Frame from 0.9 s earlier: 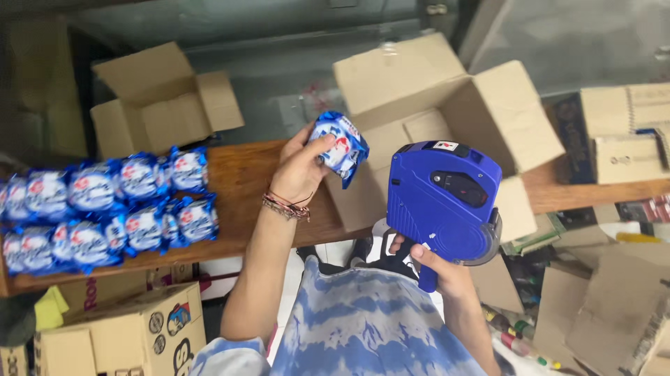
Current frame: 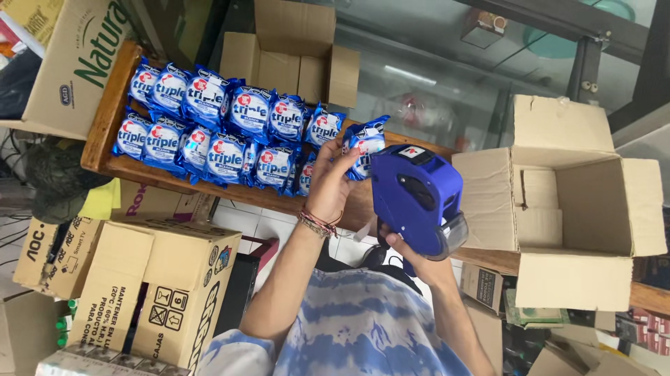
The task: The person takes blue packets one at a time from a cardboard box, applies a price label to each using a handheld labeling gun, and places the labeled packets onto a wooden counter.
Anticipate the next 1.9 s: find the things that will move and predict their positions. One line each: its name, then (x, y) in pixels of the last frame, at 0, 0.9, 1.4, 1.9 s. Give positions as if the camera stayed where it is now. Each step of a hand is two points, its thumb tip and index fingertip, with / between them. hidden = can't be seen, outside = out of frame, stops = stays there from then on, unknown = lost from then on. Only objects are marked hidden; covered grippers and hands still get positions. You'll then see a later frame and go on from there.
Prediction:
blue and white packet: (364, 148) (321, 175) (308, 189) (311, 192)
blue price labeling gun: (417, 201) (417, 200) (383, 181) (389, 178)
left hand: (358, 146)/(350, 140) (325, 170)/(309, 167) (312, 183)/(294, 178) (313, 187)/(298, 180)
right hand: (383, 238)/(387, 225) (405, 225)/(399, 217) (382, 201)/(380, 204) (388, 199)/(399, 192)

